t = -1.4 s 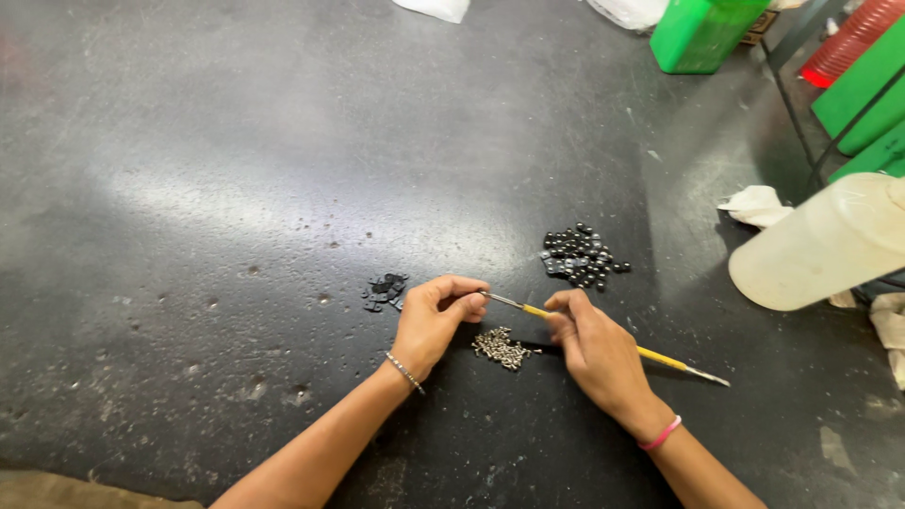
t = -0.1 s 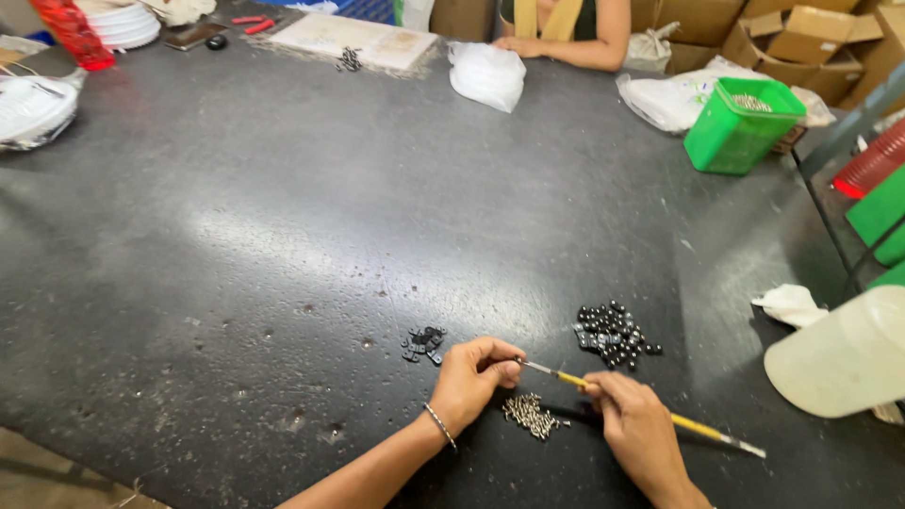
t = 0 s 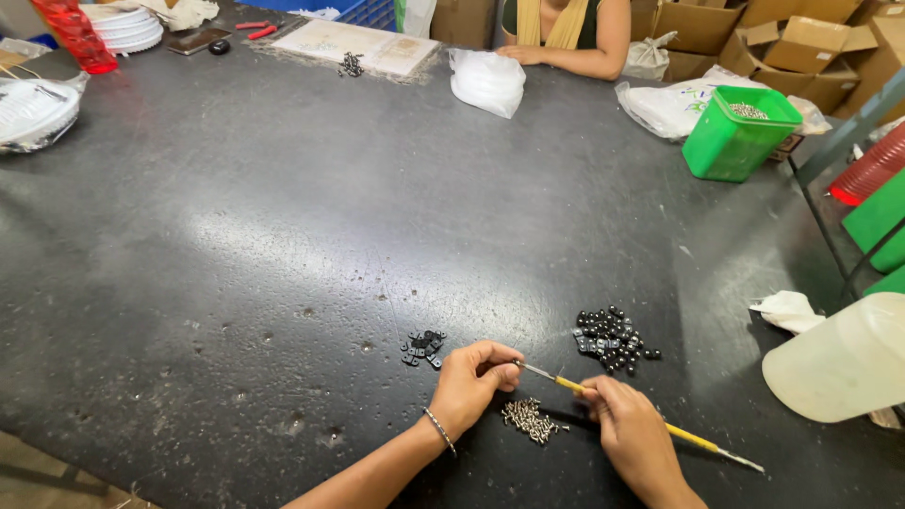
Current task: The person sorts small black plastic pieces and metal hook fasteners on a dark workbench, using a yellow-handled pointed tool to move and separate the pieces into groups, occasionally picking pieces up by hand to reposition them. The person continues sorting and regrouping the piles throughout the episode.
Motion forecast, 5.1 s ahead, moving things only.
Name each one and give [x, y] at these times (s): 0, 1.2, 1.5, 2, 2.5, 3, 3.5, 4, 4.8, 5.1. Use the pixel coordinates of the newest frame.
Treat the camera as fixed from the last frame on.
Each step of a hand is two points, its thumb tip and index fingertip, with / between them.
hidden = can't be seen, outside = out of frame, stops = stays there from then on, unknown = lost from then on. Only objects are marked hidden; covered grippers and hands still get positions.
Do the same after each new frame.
yellow-handled pointed tool: [639, 416] [635, 416] [641, 417] [640, 417] [640, 421] [653, 441] stops
small black plastic piece: [516, 362] [514, 365] [520, 372] [519, 371] [518, 371] [545, 404] hidden hidden hidden hidden
left hand: [513, 367]/[518, 359] [511, 371]/[516, 362] [512, 375]/[518, 366] [513, 374]/[519, 365] [512, 375]/[519, 366] [529, 405]/[540, 358] [527, 387]/[523, 334] [448, 301]/[452, 287] [444, 376]/[432, 322] [458, 355]/[448, 330]
right hand: [587, 394]/[586, 390] [583, 401]/[590, 390] [592, 396]/[588, 392] [591, 398]/[587, 390] [591, 398]/[586, 393] [562, 419]/[553, 388] [612, 376]/[616, 354] [605, 379]/[600, 362] [591, 391]/[585, 374] [587, 393]/[581, 377]

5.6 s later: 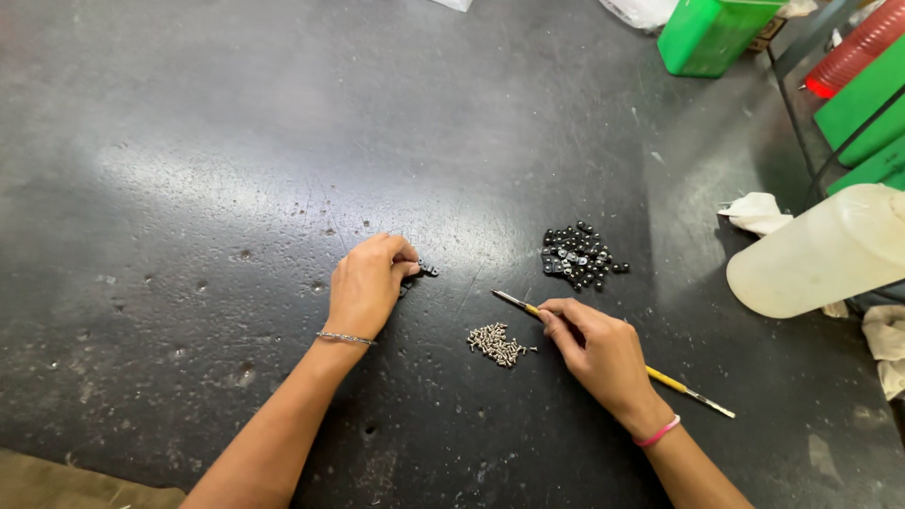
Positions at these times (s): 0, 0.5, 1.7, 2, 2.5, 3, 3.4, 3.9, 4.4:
yellow-handled pointed tool: [612, 352] [626, 303] stops
small black plastic piece: hidden [435, 247] [513, 322] [515, 324] [522, 333] [524, 325] [488, 292] [499, 301] [521, 327]
left hand: [414, 267]/[408, 260] [425, 246]/[419, 245] [506, 332]/[503, 323] [506, 335]/[502, 329] [515, 345]/[509, 337] [514, 338]/[513, 329] [483, 294]/[477, 290] [493, 309]/[499, 299] [514, 336]/[512, 331]
right hand: [548, 317]/[547, 306] [540, 354]/[537, 335] [524, 335]/[530, 322] [523, 335]/[530, 324] [533, 335]/[530, 322] [532, 329]/[532, 319] [529, 357]/[523, 339] [530, 343]/[535, 334] [529, 329]/[540, 321]

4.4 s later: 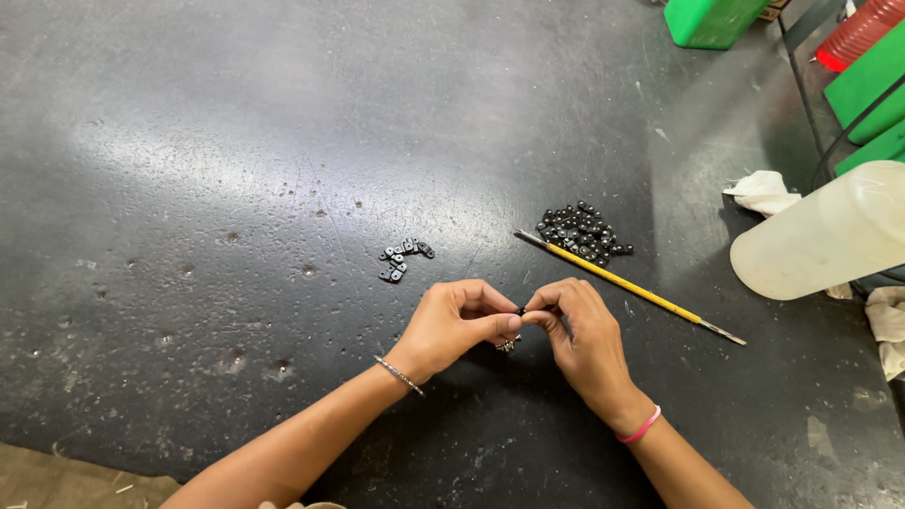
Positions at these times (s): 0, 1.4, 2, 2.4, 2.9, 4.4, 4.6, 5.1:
yellow-handled pointed tool: [628, 286] [628, 286] [628, 286] [628, 286] [629, 286] [616, 309] stops
small black plastic piece: [520, 311] [520, 316] [642, 256] hidden hidden hidden hidden hidden
small black plastic piece: hidden hidden hidden hidden hidden [462, 280] [403, 266] [404, 273]
left hand: [513, 320]/[511, 315] [512, 325]/[511, 314] [499, 302]/[502, 286] [477, 283]/[481, 267] [425, 263]/[424, 235] [449, 290]/[454, 274] [428, 269]/[432, 258] [422, 276]/[426, 266]
right hand: [528, 313]/[540, 305] [536, 310]/[533, 305] [630, 259]/[636, 234] [587, 275]/[588, 255] [575, 285]/[579, 263] [504, 335]/[509, 333] [478, 328]/[477, 321] [478, 327]/[482, 319]

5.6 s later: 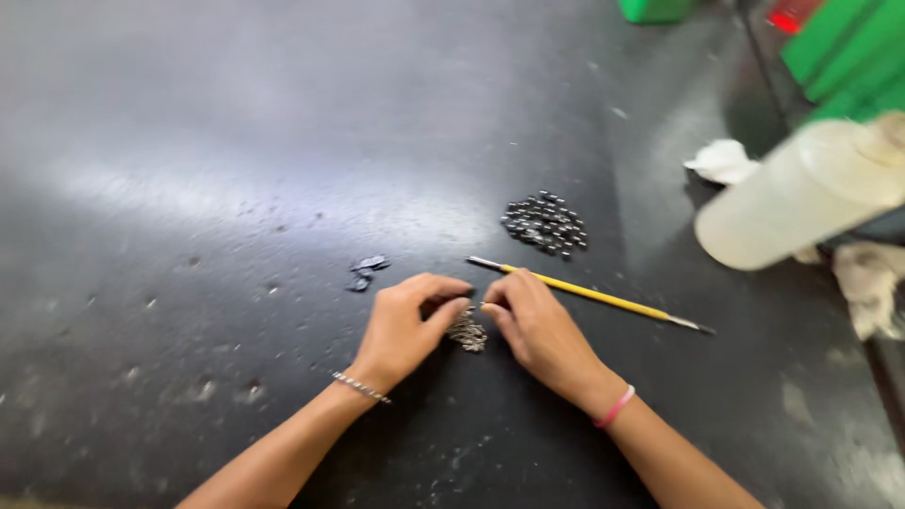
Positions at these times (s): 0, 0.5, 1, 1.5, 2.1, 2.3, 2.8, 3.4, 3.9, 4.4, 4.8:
small black plastic piece: [468, 293] [482, 297] [491, 303] [498, 306] [460, 273] [464, 268] [466, 276] [469, 293] [487, 295] [487, 305] [487, 315]
left hand: [462, 301]/[462, 285] [475, 309]/[470, 301] [482, 314]/[477, 303] [490, 320]/[484, 308] [456, 277]/[455, 272] [459, 277]/[469, 265] [459, 283]/[472, 278] [465, 296]/[470, 297] [473, 299]/[478, 299] [478, 308]/[479, 307] [480, 319]/[479, 318]
right hand: [487, 313]/[491, 302] [491, 305]/[501, 294] [501, 305]/[504, 287] [514, 304]/[506, 296] [484, 311]/[478, 292] [480, 314]/[477, 300] [497, 302]/[493, 291] [499, 310]/[497, 296] [503, 304]/[507, 293] [496, 311]/[503, 300] [496, 315]/[496, 305]

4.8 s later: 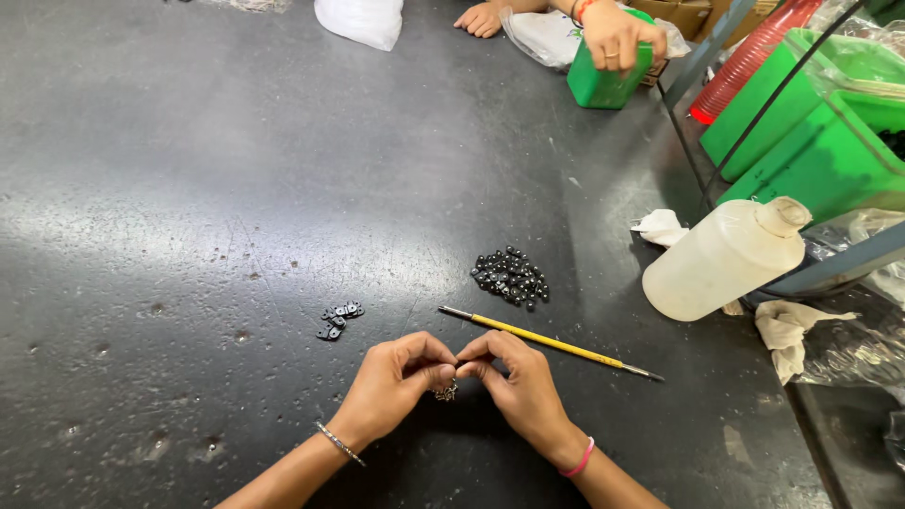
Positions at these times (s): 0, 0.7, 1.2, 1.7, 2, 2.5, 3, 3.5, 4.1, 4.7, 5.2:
translucent white plastic bottle: [723, 260] [723, 260] [719, 261] [697, 240] [628, 188] outside stops
small black plastic piece: [457, 366] [442, 334] [443, 330] [446, 329] [446, 333] [448, 329] [446, 332] [436, 323] [432, 329] stops
left hand: [450, 370]/[449, 369] [437, 348]/[435, 344] [436, 343]/[433, 341] [441, 341]/[438, 339] [440, 343]/[437, 342] [442, 337]/[438, 339] [440, 339]/[437, 341] [428, 332]/[431, 301] [429, 332]/[442, 329] [430, 336]/[442, 326] [434, 340]/[439, 323]
right hand: [466, 367]/[467, 357] [572, 293]/[592, 262] [722, 254]/[796, 240] [649, 274]/[715, 255] [600, 231]/[635, 224] [492, 195]/[499, 177] [540, 145]/[571, 133] [544, 276]/[554, 244] [698, 261]/[650, 264] [680, 257]/[624, 266] [592, 273]/[567, 275]

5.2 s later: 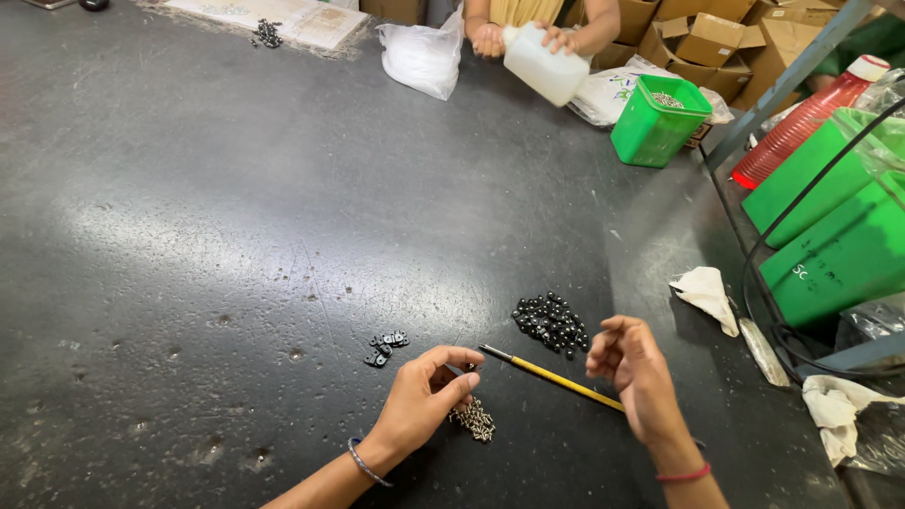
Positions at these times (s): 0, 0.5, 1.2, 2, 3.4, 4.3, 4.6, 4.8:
small black plastic piece: [471, 369] [471, 364] [470, 366] [458, 352] [457, 349] [461, 362] stops
left hand: [474, 380]/[479, 363] [470, 371]/[478, 363] [465, 369]/[474, 362] [460, 362]/[464, 350] [453, 353]/[461, 346] [459, 368]/[464, 357] stops
right hand: [634, 330]/[607, 329] [582, 351]/[583, 349] [606, 339]/[631, 332] [543, 380]/[543, 362] [534, 381]/[531, 362] [535, 381]/[536, 374] [540, 383]/[541, 372] [543, 378]/[538, 371]

